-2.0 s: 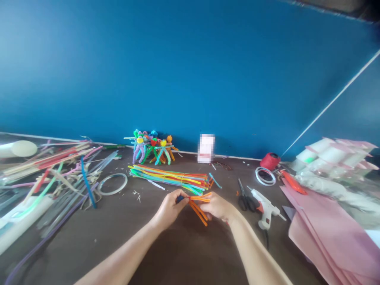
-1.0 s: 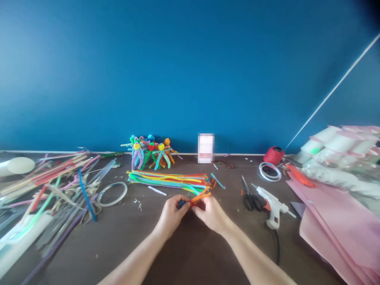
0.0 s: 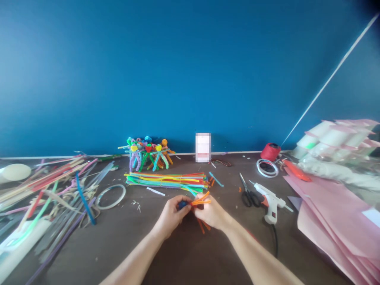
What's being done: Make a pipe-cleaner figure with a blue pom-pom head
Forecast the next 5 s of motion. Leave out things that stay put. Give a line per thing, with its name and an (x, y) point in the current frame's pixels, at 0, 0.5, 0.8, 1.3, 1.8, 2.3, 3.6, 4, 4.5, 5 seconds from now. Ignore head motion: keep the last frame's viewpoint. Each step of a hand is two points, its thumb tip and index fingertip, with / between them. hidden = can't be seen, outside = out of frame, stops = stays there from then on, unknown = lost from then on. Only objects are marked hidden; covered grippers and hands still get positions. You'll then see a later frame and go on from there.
orange pipe-cleaner figure with blue pom-pom head: (192, 203) (190, 200) (189, 199) (195, 212) (191, 203) (189, 200) (185, 198) (181, 195) (170, 190) (186, 203)
red pipe cleaner: (249, 234) (248, 238) (230, 222) (237, 210) (241, 221) (232, 217) (228, 226) (229, 221) (220, 189) (210, 242)
left hand: (192, 204)/(192, 204) (189, 200)/(189, 203) (188, 199)/(187, 203) (195, 211)/(194, 214) (189, 201)/(188, 206) (189, 201)/(191, 202) (186, 197)/(187, 201) (183, 195)/(181, 198) (172, 190)/(172, 191) (185, 200)/(184, 205)
right hand: (195, 208)/(194, 210) (193, 205)/(191, 207) (195, 205)/(193, 209) (199, 207)/(197, 209) (193, 205)/(195, 214) (196, 205)/(195, 210) (192, 209)/(190, 212) (192, 204)/(194, 209) (192, 209)/(185, 206) (194, 202)/(186, 193)

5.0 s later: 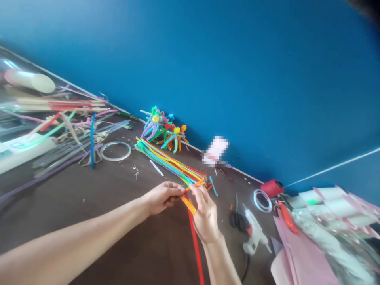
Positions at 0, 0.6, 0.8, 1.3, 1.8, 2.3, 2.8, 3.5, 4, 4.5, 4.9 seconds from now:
orange pipe-cleaner figure with blue pom-pom head: (185, 194) (184, 199) (183, 201) (192, 213) (191, 217) (188, 194) (186, 193) (185, 193) (184, 194) (183, 201) (192, 208)
red pipe cleaner: (195, 241) (232, 201) (213, 163) (193, 176) (211, 194) (233, 221) (216, 237) (209, 237) (203, 239) (231, 201) (218, 179)
left hand: (187, 191)/(183, 195) (184, 196)/(185, 199) (184, 197)/(187, 199) (189, 211)/(192, 213) (190, 216)/(191, 216) (188, 190)/(185, 194) (188, 191)/(187, 190) (186, 191)/(186, 192) (186, 191)/(185, 193) (185, 198)/(189, 200) (188, 205)/(194, 207)
right hand: (193, 197)/(189, 186) (191, 198)/(188, 196) (194, 196)/(192, 203) (193, 205)/(194, 210) (196, 209)/(197, 209) (193, 193)/(191, 194) (189, 197)/(186, 191) (188, 198)/(184, 191) (187, 200)/(184, 192) (191, 199)/(189, 197) (195, 199)/(196, 203)

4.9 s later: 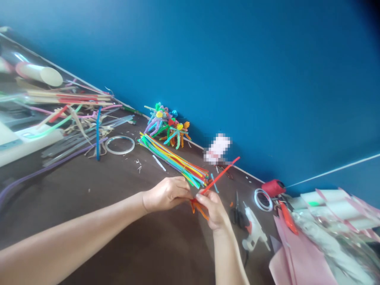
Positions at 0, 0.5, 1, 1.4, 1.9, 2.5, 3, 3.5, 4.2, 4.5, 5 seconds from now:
orange pipe-cleaner figure with blue pom-pom head: (194, 203) (189, 189) (189, 188) (187, 188) (185, 195) (189, 194) (187, 188) (185, 195) (182, 194) (181, 194) (182, 199)
red pipe cleaner: (220, 176) (234, 195) (217, 231) (214, 235) (221, 176) (220, 189) (207, 229) (218, 168) (223, 178) stops
left hand: (190, 199)/(195, 201) (190, 187)/(189, 189) (189, 184)/(188, 190) (189, 184)/(187, 188) (185, 192)/(187, 193) (191, 192)/(190, 196) (188, 184)/(186, 187) (187, 192)/(190, 193) (187, 182)/(188, 189) (186, 182)/(188, 189) (185, 196)/(183, 197)
right hand: (196, 194)/(197, 198) (195, 189)/(193, 190) (193, 193)/(189, 188) (191, 196)/(187, 188) (193, 193)/(189, 192) (196, 191)/(197, 194) (191, 193)/(188, 190) (195, 189)/(192, 192) (193, 191)/(191, 193) stops

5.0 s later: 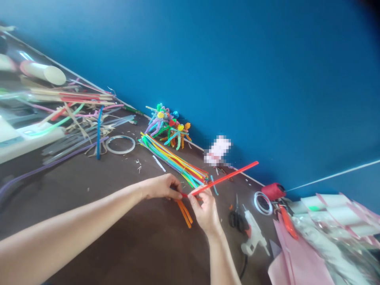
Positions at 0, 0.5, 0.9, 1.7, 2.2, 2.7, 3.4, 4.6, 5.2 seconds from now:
orange pipe-cleaner figure with blue pom-pom head: (181, 200) (182, 202) (183, 199) (184, 200) (187, 206) (187, 188) (185, 191) (187, 206) (189, 189)
red pipe cleaner: (224, 178) (227, 180) (233, 220) (208, 167) (216, 181) (227, 211) (208, 237) (217, 186) (226, 199)
left hand: (184, 197)/(182, 198) (188, 197)/(187, 197) (186, 194)/(186, 196) (185, 199)/(187, 199) (190, 205)/(190, 205) (188, 183)/(186, 187) (188, 186)/(186, 188) (191, 204)/(188, 204) (190, 186)/(187, 188)
right hand: (192, 195)/(190, 196) (191, 195)/(189, 197) (192, 196)/(188, 197) (192, 198)/(190, 201) (196, 195)/(196, 196) (189, 193)/(189, 193) (190, 195)/(187, 192) (197, 197)/(197, 193) (194, 187)/(194, 190)

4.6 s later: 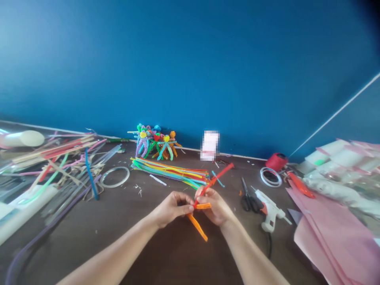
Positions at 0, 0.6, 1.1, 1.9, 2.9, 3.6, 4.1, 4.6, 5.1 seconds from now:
orange pipe-cleaner figure with blue pom-pom head: (192, 210) (190, 194) (192, 195) (194, 201) (198, 214) (199, 220) (199, 218) (199, 200) (197, 196)
red pipe cleaner: (214, 180) (228, 188) (226, 207) (207, 173) (203, 177) (202, 184) (208, 185) (227, 189) (233, 221)
left hand: (195, 207)/(195, 208) (190, 190)/(189, 193) (196, 190)/(195, 194) (198, 196)/(198, 199) (202, 212)/(202, 214) (202, 221)/(203, 222) (204, 219)/(204, 217) (201, 198)/(198, 198) (198, 192)/(199, 192)
right hand: (198, 198)/(198, 195) (194, 190)/(196, 192) (200, 199)/(196, 197) (205, 195)/(202, 196) (211, 209)/(207, 205) (208, 213)/(205, 209) (206, 205)/(204, 205) (208, 193)/(209, 197) (201, 202)/(200, 201)

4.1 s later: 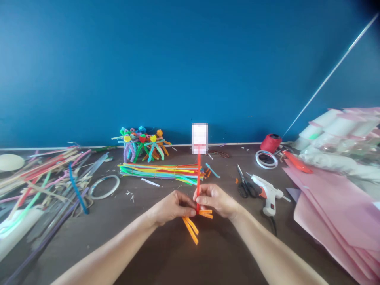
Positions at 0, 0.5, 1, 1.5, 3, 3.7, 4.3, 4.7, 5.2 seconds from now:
orange pipe-cleaner figure with blue pom-pom head: (192, 215) (190, 196) (189, 193) (188, 205) (190, 196) (190, 204) (190, 199) (190, 195) (188, 197)
red pipe cleaner: (198, 179) (218, 179) (228, 212) (202, 166) (226, 199) (204, 168) (212, 180) (226, 209) (231, 191)
left hand: (197, 215)/(198, 213) (191, 194)/(190, 195) (190, 188)/(191, 187) (190, 200)/(197, 198) (189, 190)/(192, 190) (190, 198)/(195, 196) (190, 193)/(194, 193) (189, 189)/(192, 189) (189, 189)/(195, 182)
right hand: (197, 201)/(196, 201) (199, 187)/(201, 191) (193, 198)/(192, 196) (195, 192)/(195, 193) (194, 192)/(193, 194) (196, 191)/(195, 191) (198, 189)/(201, 189) (195, 191)/(196, 192) (199, 187)/(203, 189)

